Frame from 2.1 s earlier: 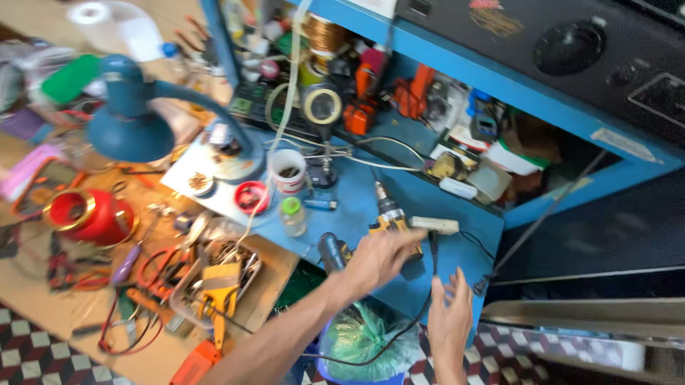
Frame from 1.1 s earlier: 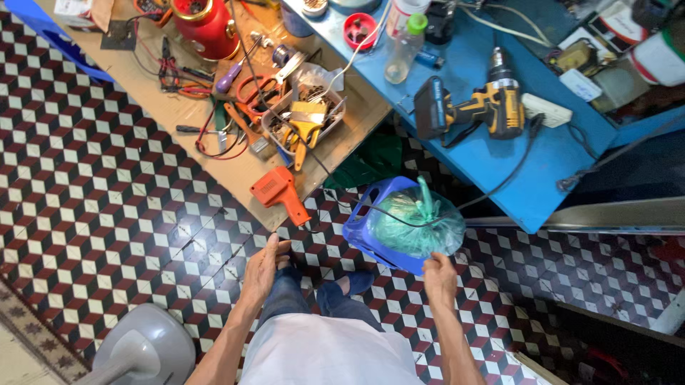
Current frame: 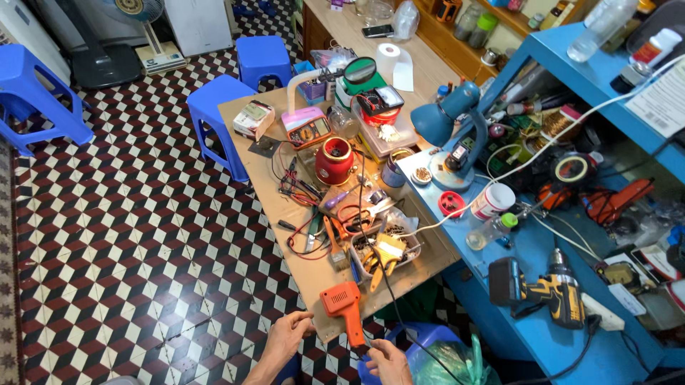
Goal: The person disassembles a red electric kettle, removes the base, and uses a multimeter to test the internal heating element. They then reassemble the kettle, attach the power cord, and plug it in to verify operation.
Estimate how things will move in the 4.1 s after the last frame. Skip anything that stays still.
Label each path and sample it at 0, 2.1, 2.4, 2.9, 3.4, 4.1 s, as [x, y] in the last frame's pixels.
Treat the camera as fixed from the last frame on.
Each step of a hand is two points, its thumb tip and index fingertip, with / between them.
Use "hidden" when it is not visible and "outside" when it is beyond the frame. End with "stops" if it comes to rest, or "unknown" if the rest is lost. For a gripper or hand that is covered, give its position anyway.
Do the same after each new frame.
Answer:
clear blender jar with black base: [342, 121] [340, 128] [308, 132] [308, 142] [327, 158] [327, 137]
left hand: [309, 317]/[311, 315] [323, 121]/[332, 127] [286, 133]/[291, 143] [287, 142]/[287, 159] [314, 146]/[334, 142] [324, 130]/[330, 150]
right hand: [370, 346]/[370, 338] [328, 273]/[332, 278] [333, 235]/[332, 237] [325, 167]/[320, 166] [340, 210]/[343, 208] [337, 165]/[342, 179]

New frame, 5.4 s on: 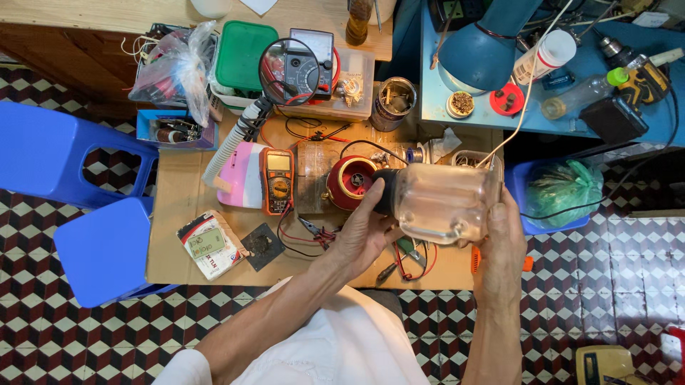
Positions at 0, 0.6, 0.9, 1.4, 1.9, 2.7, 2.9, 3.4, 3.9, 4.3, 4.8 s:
clear blender jar with black base: [439, 201] [446, 244] [442, 240] [442, 235] [442, 235] [458, 176] [464, 175] [464, 176] [459, 176] [459, 177] [454, 172]
left hand: [378, 184]/[401, 185] [455, 270]/[436, 211] [449, 265]/[439, 219] [443, 262]/[431, 225] [440, 257]/[443, 215] [466, 182]/[455, 141] [472, 176]/[460, 137] [477, 168]/[462, 135] [469, 171]/[452, 146] [464, 173]/[452, 152] [437, 163]/[417, 145]
right hand: [501, 210]/[491, 182] [476, 244]/[448, 222] [476, 250]/[450, 225] [480, 247]/[453, 224] [482, 243]/[454, 222] [483, 178]/[454, 169] [481, 178]/[451, 170] [473, 182]/[445, 178] [473, 181]/[443, 176] [476, 183]/[445, 179] [492, 166]/[463, 174]

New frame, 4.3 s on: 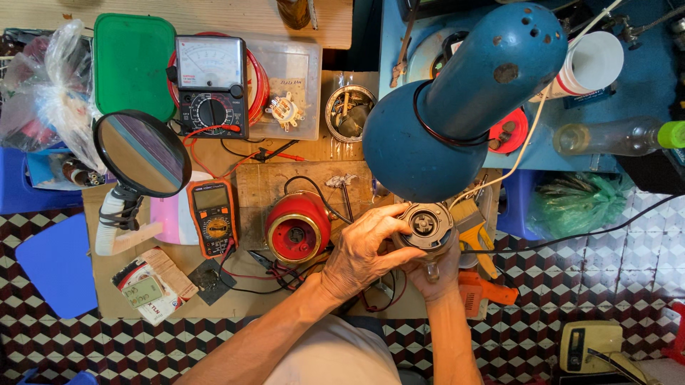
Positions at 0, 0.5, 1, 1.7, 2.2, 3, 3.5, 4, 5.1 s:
clear blender jar with black base: [425, 232] [416, 230] [405, 227] [398, 232] [368, 263] [364, 282] [368, 277] [398, 274] [308, 267]
left hand: [419, 253]/[406, 225] [386, 235]/[371, 194] [341, 208]/[352, 199] [327, 209]/[346, 206] [315, 209]/[341, 207] [312, 239]/[335, 213] [291, 228]/[329, 219] [302, 254]/[344, 239] [310, 267]/[267, 212]
right hand: [454, 221]/[418, 211] [468, 221]/[436, 215] [443, 233]/[453, 214] [429, 253]/[457, 218] [359, 314]/[421, 254] [359, 320]/[421, 272] [389, 320]/[415, 268] [442, 308]/[417, 266] [299, 282]/[334, 228]

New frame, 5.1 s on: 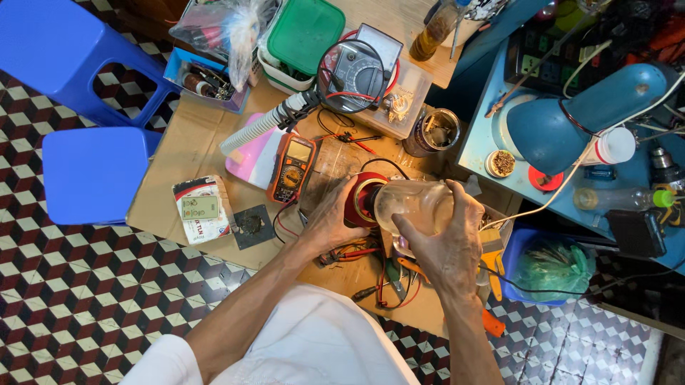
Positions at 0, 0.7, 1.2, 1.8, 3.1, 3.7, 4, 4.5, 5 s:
clear blender jar with black base: [412, 207] [390, 198] [381, 205] [377, 201] [379, 201] [380, 202] [377, 191] stops
purple-handled screwdriver: hidden [395, 245] [395, 245] [395, 245] [395, 245] [395, 245] [395, 245] [395, 245] [402, 232]
left hand: [368, 233]/[354, 174] [366, 229]/[354, 176] [376, 230]/[376, 173] [380, 228]/[377, 175] [371, 228]/[361, 175] [341, 206]/[336, 179] [339, 188]/[338, 166] [348, 160]/[352, 140] [418, 172]/[406, 165]
right hand: [396, 220]/[452, 180] [373, 207]/[425, 167] [378, 232]/[401, 167] [373, 222]/[401, 166] [368, 227]/[408, 169] [378, 228]/[401, 173] [367, 209]/[408, 162] [440, 218]/[445, 211] [386, 250]/[383, 247]

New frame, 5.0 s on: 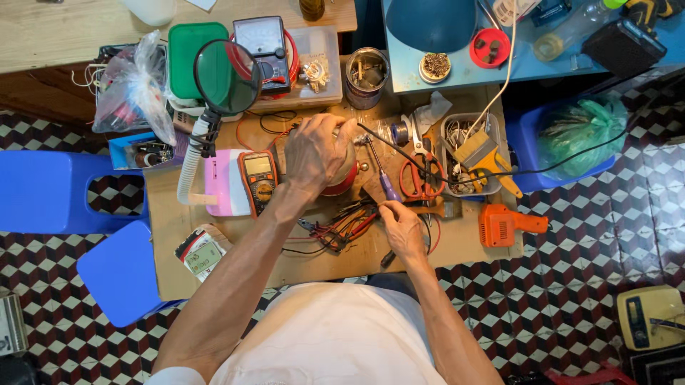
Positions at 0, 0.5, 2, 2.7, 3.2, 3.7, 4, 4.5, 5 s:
left hand: [350, 123]/[341, 123] [322, 107]/[318, 122] [323, 111]/[322, 131] [320, 109]/[317, 124] stops
right hand: [383, 209]/[381, 208] [357, 174]/[350, 157] [358, 165]/[349, 169] [349, 161]/[346, 181] [352, 169]/[347, 186] [353, 159]/[349, 182] stops

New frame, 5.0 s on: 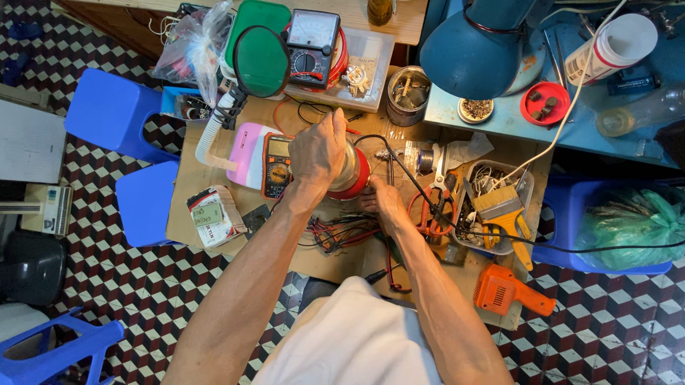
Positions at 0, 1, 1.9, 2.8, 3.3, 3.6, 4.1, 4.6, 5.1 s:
right hand: [372, 174]/[361, 192] [368, 178]/[359, 192] [370, 180]/[360, 192] [368, 183]/[360, 193] [371, 177]/[362, 191] [375, 176]/[364, 191] [368, 189]/[362, 195] [374, 176]/[365, 194] [389, 175]/[371, 192]

